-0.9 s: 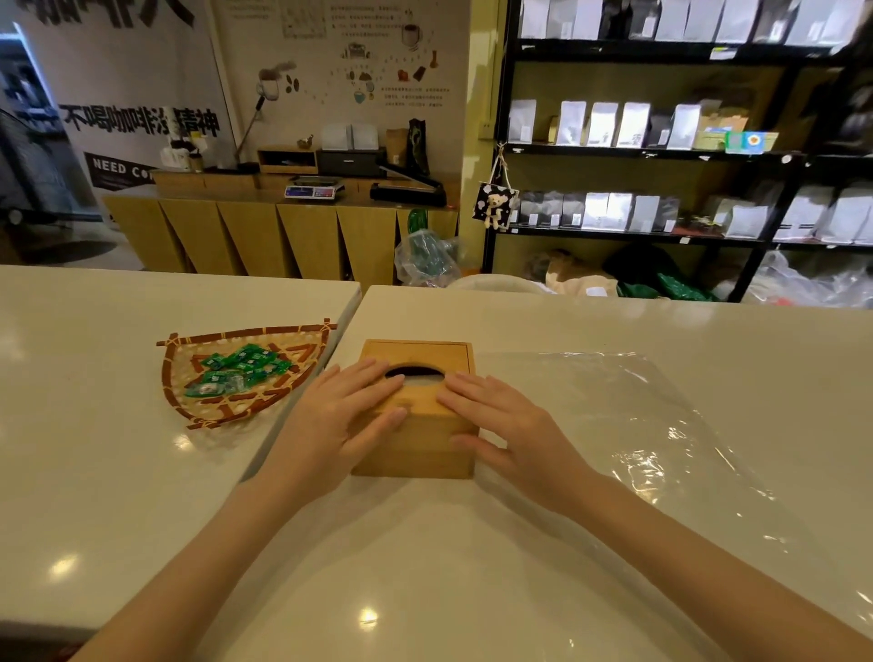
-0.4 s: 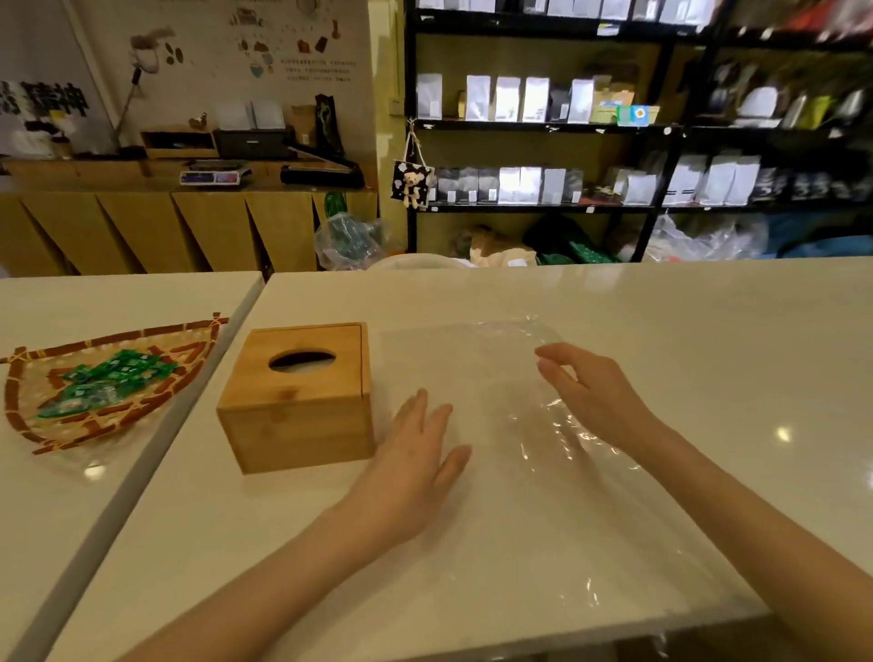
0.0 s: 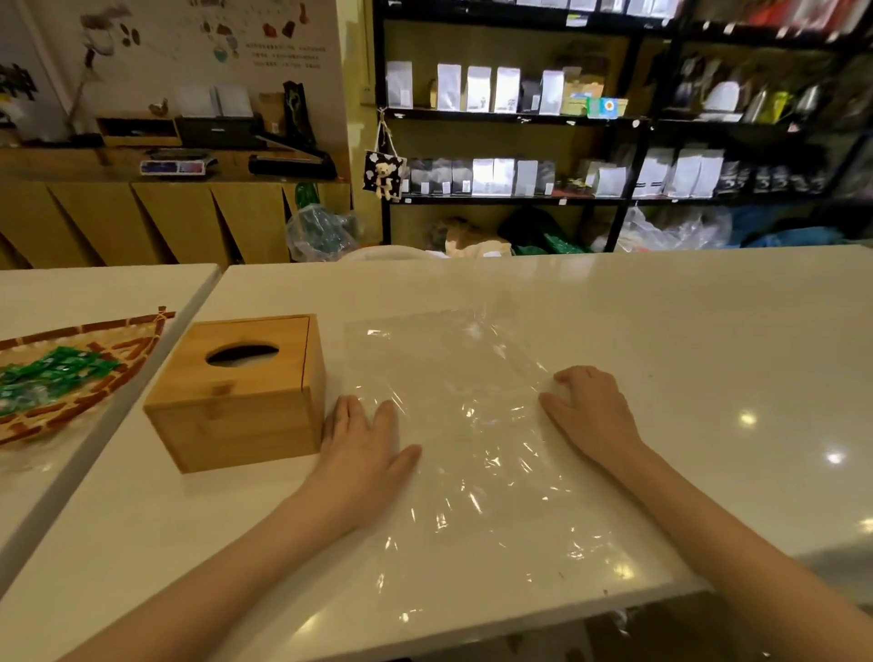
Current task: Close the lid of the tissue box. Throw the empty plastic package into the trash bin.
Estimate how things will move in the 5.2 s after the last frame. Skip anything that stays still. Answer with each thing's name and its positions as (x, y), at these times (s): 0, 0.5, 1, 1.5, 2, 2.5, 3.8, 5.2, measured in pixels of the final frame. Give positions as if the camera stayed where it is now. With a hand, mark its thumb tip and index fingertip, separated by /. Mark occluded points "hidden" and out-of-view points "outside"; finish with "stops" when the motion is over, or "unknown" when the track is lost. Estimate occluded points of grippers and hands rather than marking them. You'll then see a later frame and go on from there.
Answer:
clear empty plastic package: (467, 437) (493, 437) (500, 395) (468, 318) (474, 314) (433, 323) outside outside
left hand: (417, 440)/(388, 408) (413, 394)/(401, 354) (398, 290)/(397, 273) (424, 195)/(416, 146) (416, 299)/(395, 263) (353, 294)/(375, 267) outside/(330, 547) outside
right hand: (547, 394)/(557, 382) (593, 368)/(577, 348) (606, 318)/(597, 296) (521, 274)/(505, 272) (530, 263)/(521, 252) (512, 289)/(495, 268) (521, 453)/(505, 459) outside

